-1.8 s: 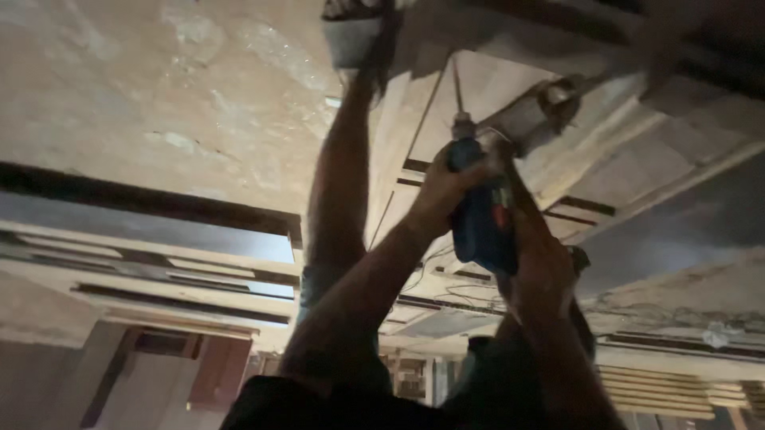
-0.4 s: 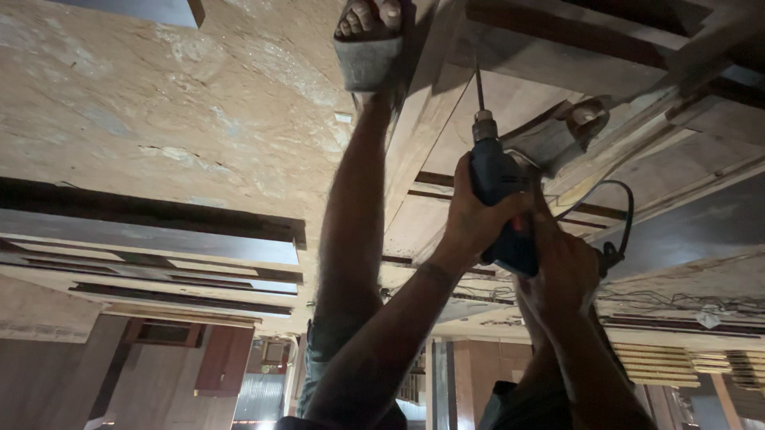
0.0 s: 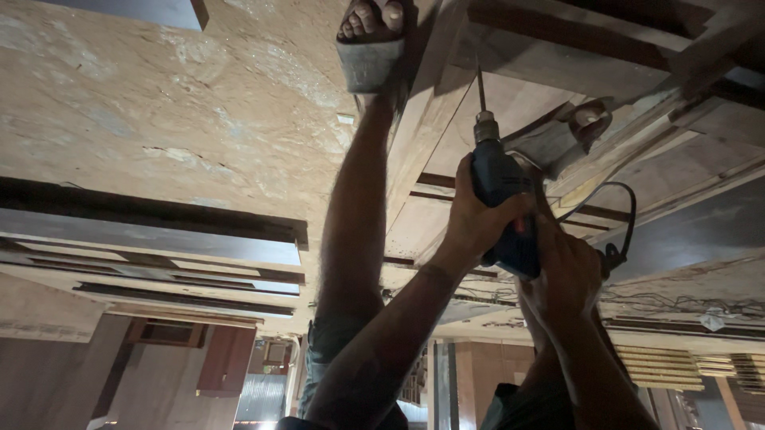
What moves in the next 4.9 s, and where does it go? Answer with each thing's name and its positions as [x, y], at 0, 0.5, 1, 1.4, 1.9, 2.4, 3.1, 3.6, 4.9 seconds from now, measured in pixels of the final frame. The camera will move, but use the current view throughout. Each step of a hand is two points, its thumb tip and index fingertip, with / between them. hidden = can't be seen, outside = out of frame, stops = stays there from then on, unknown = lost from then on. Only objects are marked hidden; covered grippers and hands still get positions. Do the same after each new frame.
blue corded electric drill: [502, 198] [495, 203] [504, 191] [502, 196] [495, 195] [491, 195] [491, 192] [487, 188] [490, 183]
left hand: [529, 203]/[477, 155] [502, 198]/[496, 177] [500, 185]/[498, 178] [508, 181]/[487, 163] [515, 180]/[514, 180] [517, 180]/[513, 181] [510, 174]/[512, 175] [507, 166]/[508, 174] [502, 160]/[504, 163]
right hand: [521, 265]/[541, 216] [530, 258]/[521, 220] [550, 238]/[526, 197] [500, 263]/[537, 192] [491, 263]/[526, 204] [480, 254]/[521, 203] [488, 248]/[523, 195] [488, 240]/[519, 188] [495, 238]/[519, 182]

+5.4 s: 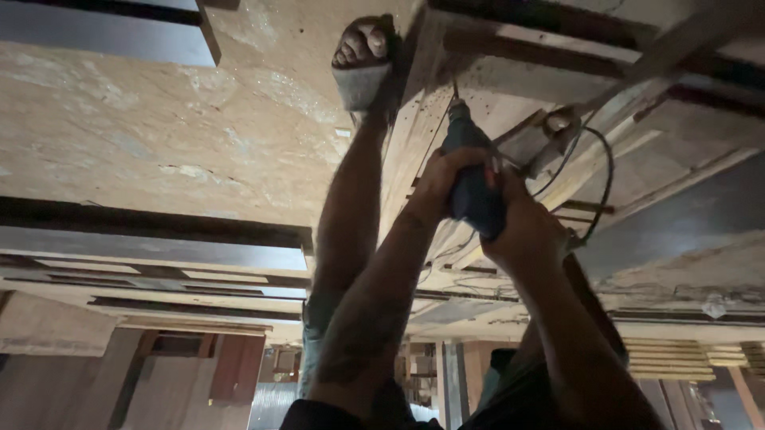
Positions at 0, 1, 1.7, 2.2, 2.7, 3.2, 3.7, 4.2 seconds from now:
blue corded electric drill: [473, 176] [472, 170] [481, 163] [466, 180] [455, 262] [467, 199] [519, 142] [527, 131]
left hand: [466, 166]/[486, 160] [483, 152]/[483, 154] [493, 151]/[496, 159] [483, 165]/[482, 158] [490, 171]/[472, 195] [531, 71]/[501, 68] [518, 135]/[504, 60] [518, 127]/[507, 52]
right hand: [483, 229]/[501, 172] [475, 225]/[503, 164] [486, 222]/[508, 168] [473, 239]/[500, 183] [436, 341]/[487, 287] [422, 296]/[488, 218] [501, 212]/[530, 189] [516, 196]/[536, 177]

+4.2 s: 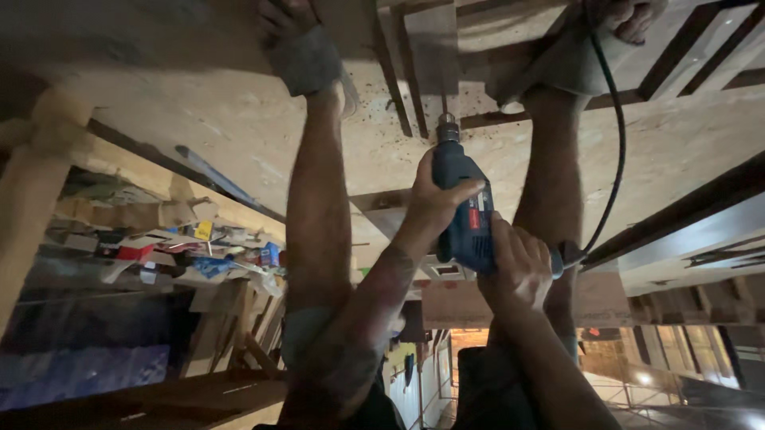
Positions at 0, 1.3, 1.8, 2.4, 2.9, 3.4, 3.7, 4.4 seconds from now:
blue corded electric drill: [463, 205] [459, 198] [458, 198] [458, 197] [460, 180] [469, 182] stops
left hand: [479, 184]/[451, 154] [472, 176]/[447, 144] [475, 174]/[449, 141] [463, 175]/[451, 150] [450, 153]/[453, 142] [484, 160]/[472, 146] [488, 162]/[480, 144] [489, 160]/[470, 138]
right hand: [490, 242]/[497, 213] [486, 235]/[493, 203] [483, 238]/[494, 203] [488, 231]/[486, 198] [493, 233]/[497, 174] [474, 237]/[507, 185] [471, 237]/[509, 184] [473, 231]/[512, 181]

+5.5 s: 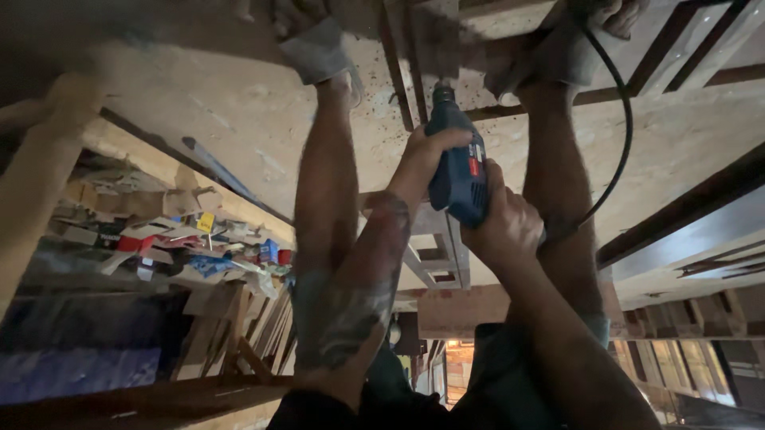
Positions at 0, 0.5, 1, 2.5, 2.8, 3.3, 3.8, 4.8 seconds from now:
blue corded electric drill: [458, 162] [456, 160] [457, 157] [455, 154] [451, 153] [434, 226] [430, 217] [428, 157]
left hand: [465, 133]/[464, 127] [461, 131]/[466, 132] [458, 131]/[468, 133] [459, 127]/[465, 126] [454, 130]/[460, 125] [411, 135]/[428, 158] [436, 133]/[437, 131] [451, 112]/[432, 93]
right hand: [466, 211]/[493, 157] [464, 200]/[489, 154] [466, 204]/[488, 154] [475, 194]/[484, 151] [474, 200]/[482, 151] [460, 295]/[472, 226] [473, 262]/[467, 217] [467, 206]/[464, 159]

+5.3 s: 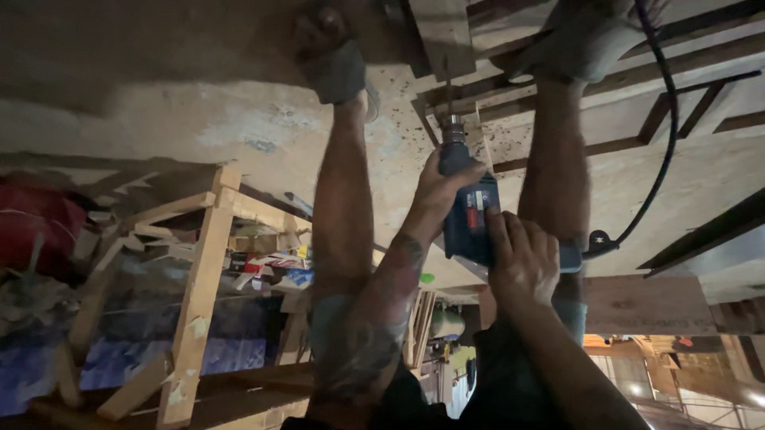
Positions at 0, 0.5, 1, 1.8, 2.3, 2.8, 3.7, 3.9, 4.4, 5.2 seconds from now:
blue corded electric drill: [469, 207] [470, 201] [470, 198] [470, 195] [472, 196] [471, 180] [465, 176] stops
left hand: [480, 168]/[467, 152] [486, 164]/[469, 146] [486, 157]/[469, 142] [486, 155]/[466, 139] [489, 154]/[469, 139] [466, 148]/[481, 148] [471, 143]/[479, 146] [471, 138]/[479, 143] stops
right hand: [505, 244]/[495, 208] [504, 238]/[496, 201] [507, 238]/[499, 200] [506, 236]/[499, 196] [506, 234]/[502, 194] [498, 232]/[499, 174] [488, 223]/[495, 170] [484, 224]/[496, 167] [479, 220]/[499, 165] [485, 225]/[497, 163]

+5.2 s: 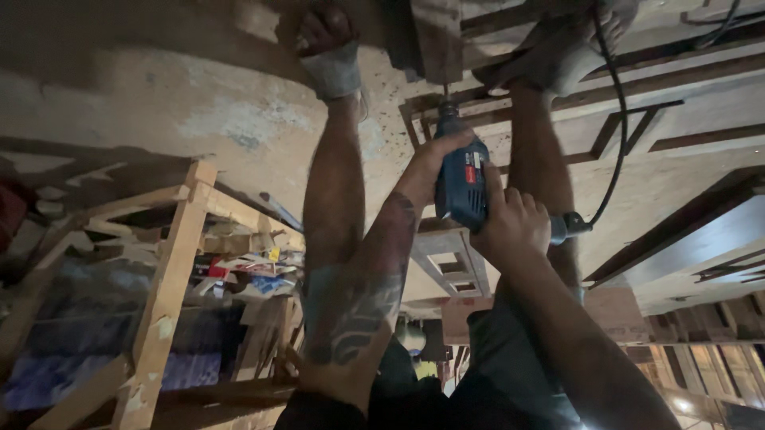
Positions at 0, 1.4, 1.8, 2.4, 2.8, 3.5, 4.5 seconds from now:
blue corded electric drill: [461, 172] [461, 164] [460, 160] [467, 159] stops
left hand: [467, 132]/[473, 142] [461, 123]/[472, 132] [457, 122]/[470, 129] [464, 119]/[473, 129] [469, 115]/[477, 125] stops
right hand: [479, 221]/[491, 161] [489, 201]/[488, 154] [489, 195]/[486, 148] [491, 201]/[491, 145] [483, 202]/[492, 146] stops

